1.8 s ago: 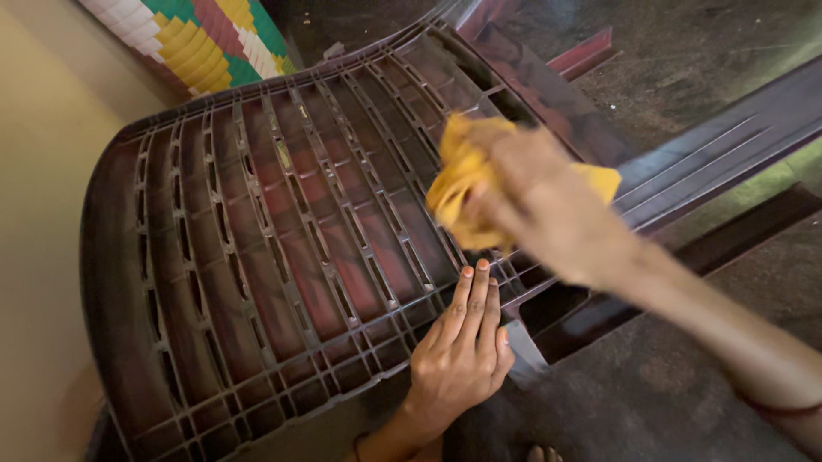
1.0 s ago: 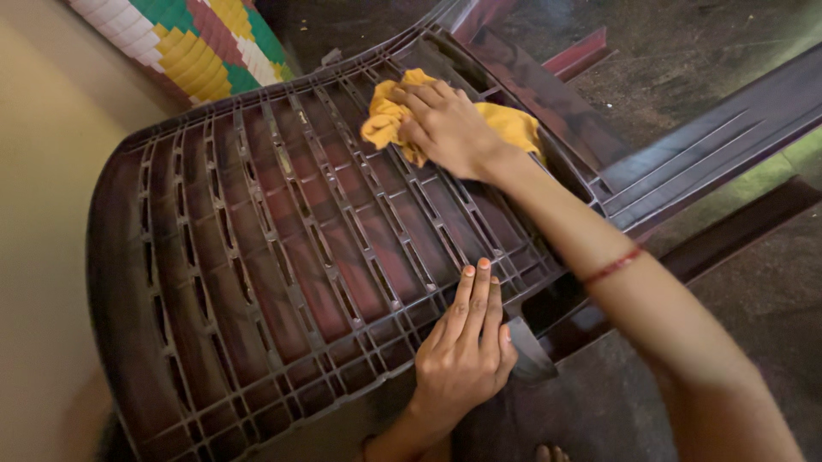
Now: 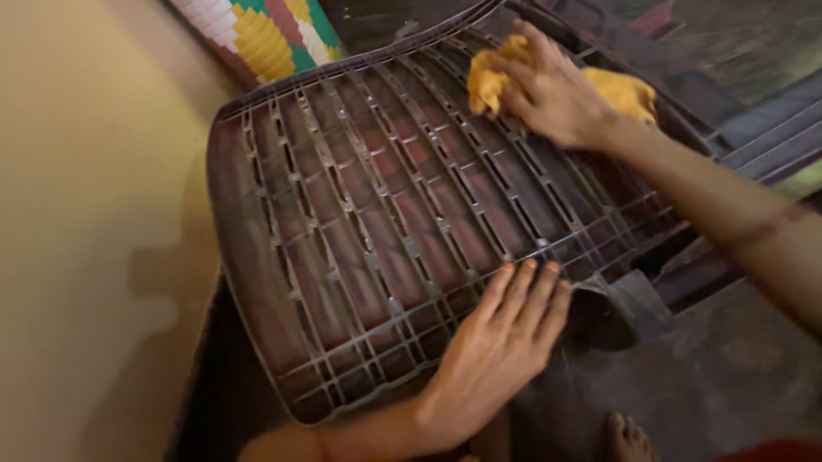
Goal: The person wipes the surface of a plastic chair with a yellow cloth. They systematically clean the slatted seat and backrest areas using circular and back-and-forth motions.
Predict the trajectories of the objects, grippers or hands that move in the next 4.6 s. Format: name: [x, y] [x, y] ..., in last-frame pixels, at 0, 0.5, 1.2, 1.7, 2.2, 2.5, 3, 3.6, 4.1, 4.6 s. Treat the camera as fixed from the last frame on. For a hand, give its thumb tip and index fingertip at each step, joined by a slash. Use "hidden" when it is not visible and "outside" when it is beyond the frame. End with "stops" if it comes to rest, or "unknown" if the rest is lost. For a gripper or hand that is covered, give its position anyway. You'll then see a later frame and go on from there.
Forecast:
yellow cloth: [539, 85] [552, 106] [546, 179] [498, 81] [553, 164] [560, 184] [498, 99] [541, 165] [522, 153] [522, 149]
left hand: [539, 332]/[555, 277] [480, 338]/[518, 283] [507, 325]/[509, 285] [502, 317]/[513, 278] [499, 316]/[510, 264] [494, 322]/[509, 262] [481, 309]/[501, 259] stops
right hand: [506, 93]/[492, 54] [523, 119]/[514, 75] [517, 230]/[484, 184] [436, 93]/[433, 78] [517, 191]/[496, 159] [530, 215]/[506, 175] [454, 109]/[450, 97] [514, 199]/[491, 155] [505, 169]/[477, 129] [501, 169]/[492, 156]

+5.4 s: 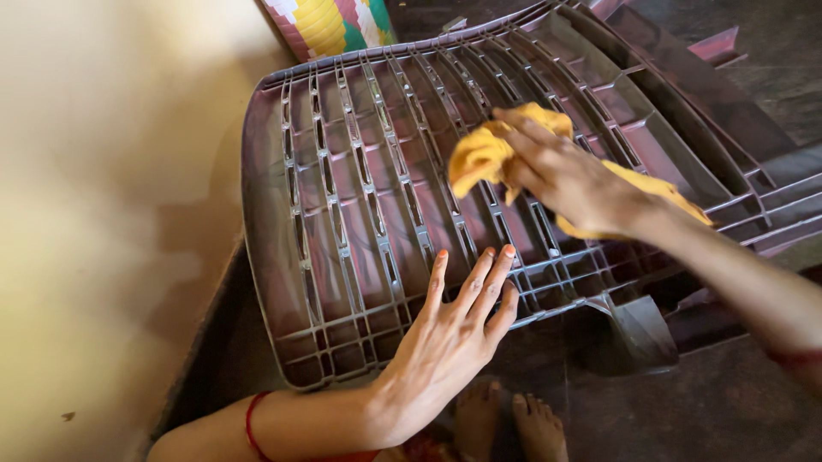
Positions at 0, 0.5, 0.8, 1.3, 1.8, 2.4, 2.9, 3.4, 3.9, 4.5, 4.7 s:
yellow cloth: [533, 159] [534, 167] [558, 219] [528, 169] [525, 176] [568, 195] [530, 149] [509, 117] [516, 192] [457, 119] [463, 130]
left hand: [475, 332]/[505, 282] [473, 334]/[505, 282] [474, 338]/[504, 282] [471, 333]/[502, 285] [478, 336]/[499, 286] [474, 339]/[504, 290] [479, 335]/[503, 286] [450, 350]/[467, 250] [437, 320]/[473, 262] [445, 316]/[472, 255] [446, 315]/[473, 255]
right hand: [532, 176]/[519, 168] [514, 183]/[510, 149] [541, 250]/[535, 201] [507, 173]/[497, 136] [505, 201]/[501, 153] [593, 233]/[554, 186] [474, 184]/[459, 139] [468, 151]/[463, 123] [513, 221]/[476, 188] [367, 112]/[369, 100] [380, 137]/[387, 127]

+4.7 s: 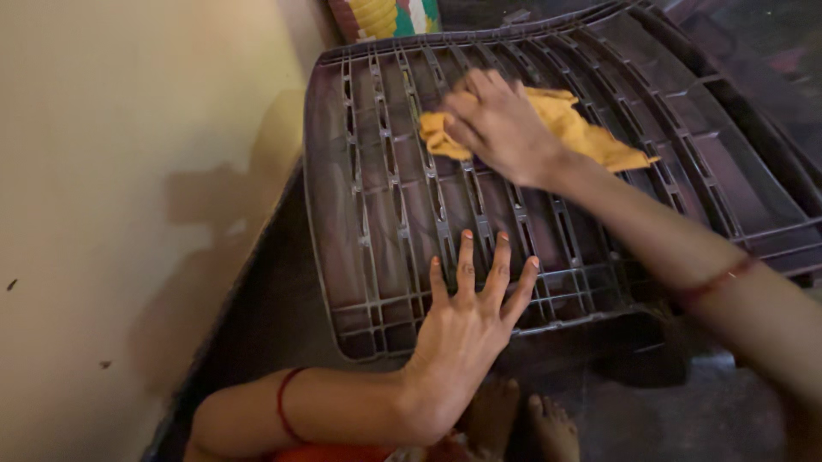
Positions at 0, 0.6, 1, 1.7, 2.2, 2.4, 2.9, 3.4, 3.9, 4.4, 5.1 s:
yellow cloth: [533, 126] [557, 224] [566, 201] [571, 218] [558, 228] [552, 240] [552, 260] [595, 221] [618, 302] [570, 187] [590, 281]
left hand: [493, 310]/[532, 254] [492, 314]/[531, 256] [483, 309]/[539, 257] [478, 311]/[546, 261] [478, 313]/[543, 257] [478, 317]/[544, 260] [471, 313]/[534, 266] [473, 312]/[542, 259] [469, 310]/[540, 260] [469, 308]/[538, 255] [461, 314]/[535, 257]
right hand: [447, 122]/[454, 114] [506, 244]/[502, 230] [534, 173]/[534, 163] [544, 184]/[545, 171] [535, 171]/[554, 168] [562, 217]/[569, 209] [566, 249]/[572, 236] [580, 137]/[592, 133] [641, 270]/[630, 253] [577, 131]/[575, 126] [604, 227]/[592, 212]

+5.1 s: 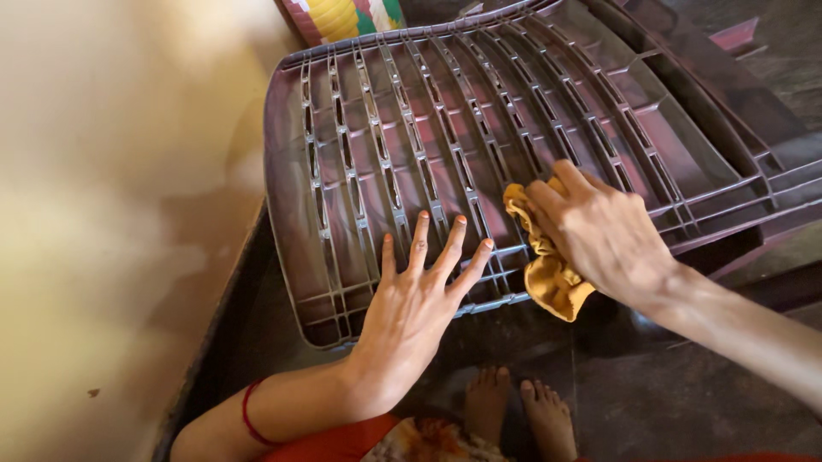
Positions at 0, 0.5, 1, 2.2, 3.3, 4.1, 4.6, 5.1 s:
yellow cloth: [546, 254] [527, 200] [527, 199] [590, 230] [625, 205] [607, 244] [567, 200] [577, 230]
left hand: [428, 299]/[489, 236] [433, 292]/[485, 237] [434, 293]/[483, 239] [434, 290]/[479, 237] [430, 295]/[457, 241] stops
right hand: [552, 202]/[541, 188] [524, 152]/[521, 149] [517, 150]/[521, 146] [543, 279]/[521, 256] [634, 221]/[624, 210] [547, 261]/[539, 243] [561, 183]/[556, 171] [568, 221]/[564, 202]

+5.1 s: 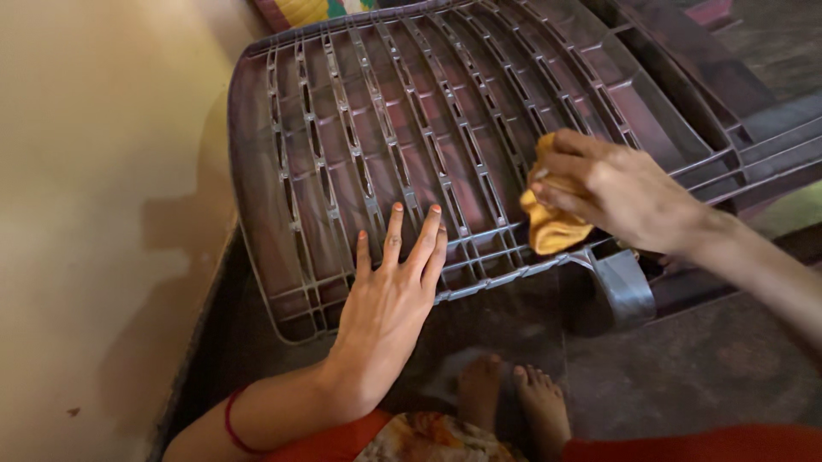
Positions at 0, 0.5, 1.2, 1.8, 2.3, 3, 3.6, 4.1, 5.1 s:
yellow cloth: [555, 208] [551, 201] [548, 158] [569, 246] [571, 179] [649, 174] [608, 59] [523, 139] [535, 145]
left hand: [408, 283]/[433, 227] [405, 286]/[433, 229] [421, 299]/[429, 261] [416, 289]/[428, 254] [428, 325]/[444, 256] [421, 336]/[449, 252] [419, 344]/[453, 258] [417, 338]/[449, 252] [411, 343]/[447, 253]
right hand: [545, 199]/[541, 180] [536, 184]/[538, 175] [547, 165]/[543, 122] [496, 291]/[488, 261] [559, 232]/[555, 217] [516, 374]/[515, 357] outside [490, 182]/[481, 140] [486, 165]/[486, 147]

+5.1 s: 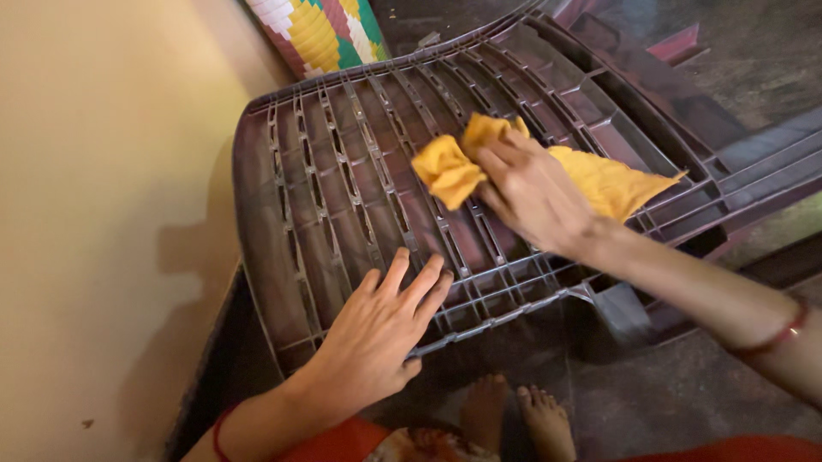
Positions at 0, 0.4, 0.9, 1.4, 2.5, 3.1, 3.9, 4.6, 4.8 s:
yellow cloth: [527, 167] [552, 225] [485, 135] [494, 218] [474, 169] [483, 212] [459, 187] [464, 184] [464, 172]
left hand: [413, 364]/[445, 274] [417, 359]/[444, 276] [420, 361]/[448, 275] [427, 361]/[449, 276] [427, 357]/[453, 267] [429, 356]/[449, 277] [441, 364]/[454, 271] [262, 206]/[243, 171] [275, 217]/[260, 178]
right hand: [481, 187]/[479, 170] [521, 265]/[514, 229] [526, 123]/[477, 64] [535, 262]/[497, 204] [523, 199]/[486, 164] [525, 234]/[472, 212] [496, 240]/[460, 191] [494, 218]/[448, 183] [484, 221]/[439, 185]

